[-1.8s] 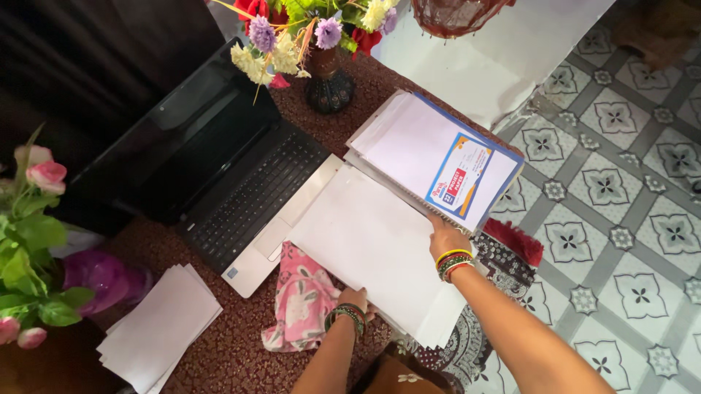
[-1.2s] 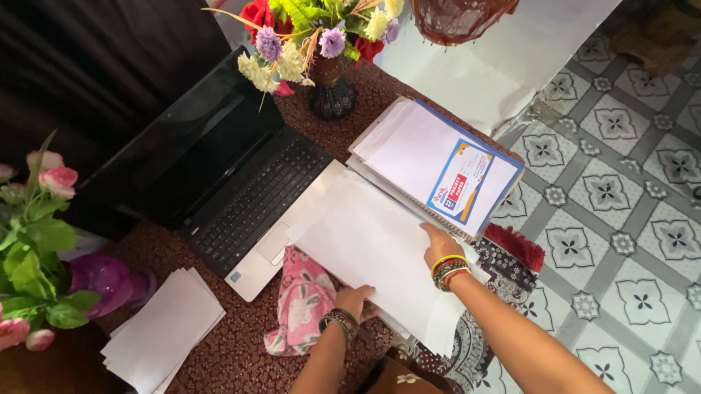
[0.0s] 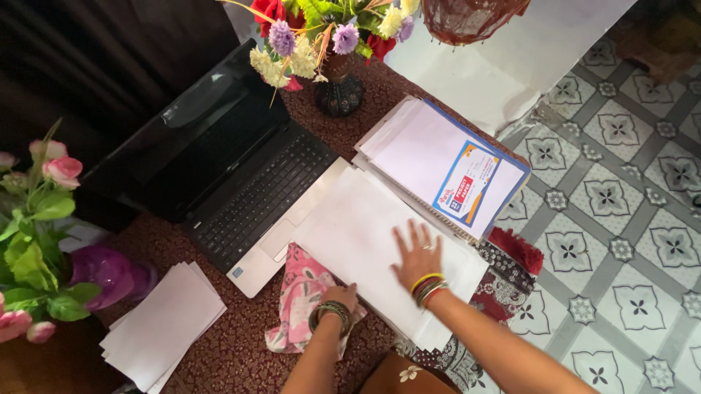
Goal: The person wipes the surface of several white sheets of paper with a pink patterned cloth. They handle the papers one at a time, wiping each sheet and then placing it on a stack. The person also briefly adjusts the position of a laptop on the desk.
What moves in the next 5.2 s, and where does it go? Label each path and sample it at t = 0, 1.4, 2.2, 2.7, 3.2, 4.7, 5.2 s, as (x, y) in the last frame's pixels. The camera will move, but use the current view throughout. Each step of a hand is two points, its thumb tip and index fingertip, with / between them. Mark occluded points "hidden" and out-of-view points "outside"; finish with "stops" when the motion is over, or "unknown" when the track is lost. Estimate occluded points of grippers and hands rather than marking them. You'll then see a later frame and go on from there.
pink patterned cloth: (302, 300) (323, 301) (262, 321) (233, 300) (196, 293) (181, 309) (176, 318)
left hand: (352, 288)/(354, 306) (307, 277)/(312, 271) (187, 366)/(133, 361) (185, 362)/(167, 350) (196, 355)/(158, 322) (199, 353)/(163, 319) (206, 350)/(169, 319)
right hand: (390, 266)/(396, 227) (302, 331)/(309, 275) (257, 362)/(247, 326) (211, 345)/(210, 311) (191, 339)/(174, 319) (182, 360)/(163, 333) (172, 370)/(156, 346)

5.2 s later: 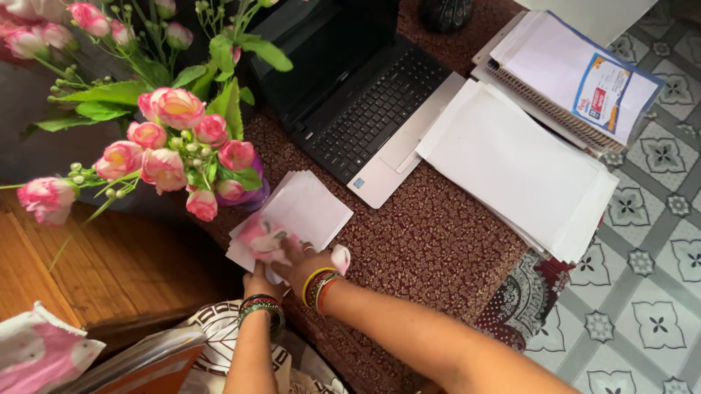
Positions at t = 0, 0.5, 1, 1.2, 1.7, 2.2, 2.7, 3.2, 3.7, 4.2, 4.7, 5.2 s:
pink patterned cloth: (276, 243) (295, 219) (350, 246) (360, 247) (354, 302) (388, 309) (360, 347) hidden hidden hidden hidden hidden
left hand: (296, 283)/(255, 251) (293, 281)/(253, 246) (313, 268)/(290, 243) (354, 286)/(329, 260) (368, 336)/(326, 284) (361, 274)/(336, 260) (350, 319)/(315, 301) (360, 292)/(341, 258) (456, 235)/(450, 203) (495, 257)/(471, 231) (524, 164)/(528, 99) (497, 168)/(511, 115)
right hand: (298, 281)/(275, 260) (322, 267)/(289, 238) (376, 284)/(340, 264) (385, 275)/(370, 257) (401, 339)/(362, 317) (404, 319)/(387, 288) (357, 328)/(347, 315) (370, 252)/(364, 225) (450, 213)/(447, 213) (487, 237)/(485, 234) (504, 165)/(505, 129) (503, 180)/(526, 132)

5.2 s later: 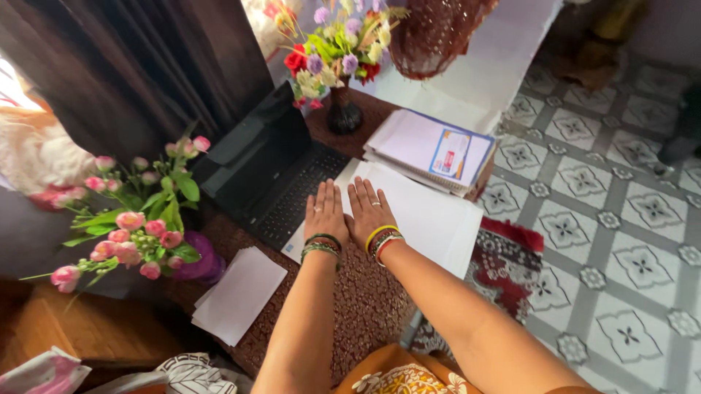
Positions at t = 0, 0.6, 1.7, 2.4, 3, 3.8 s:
left hand: (344, 209)/(336, 176) (338, 219)/(327, 191) (367, 244)/(364, 218) (365, 242)/(362, 217) (360, 241)/(356, 215) (357, 239)/(354, 213)
right hand: (344, 216)/(352, 183) (342, 216)/(352, 186) (370, 245)/(379, 218) (369, 244)/(377, 217) (364, 241)/(371, 214) unknown

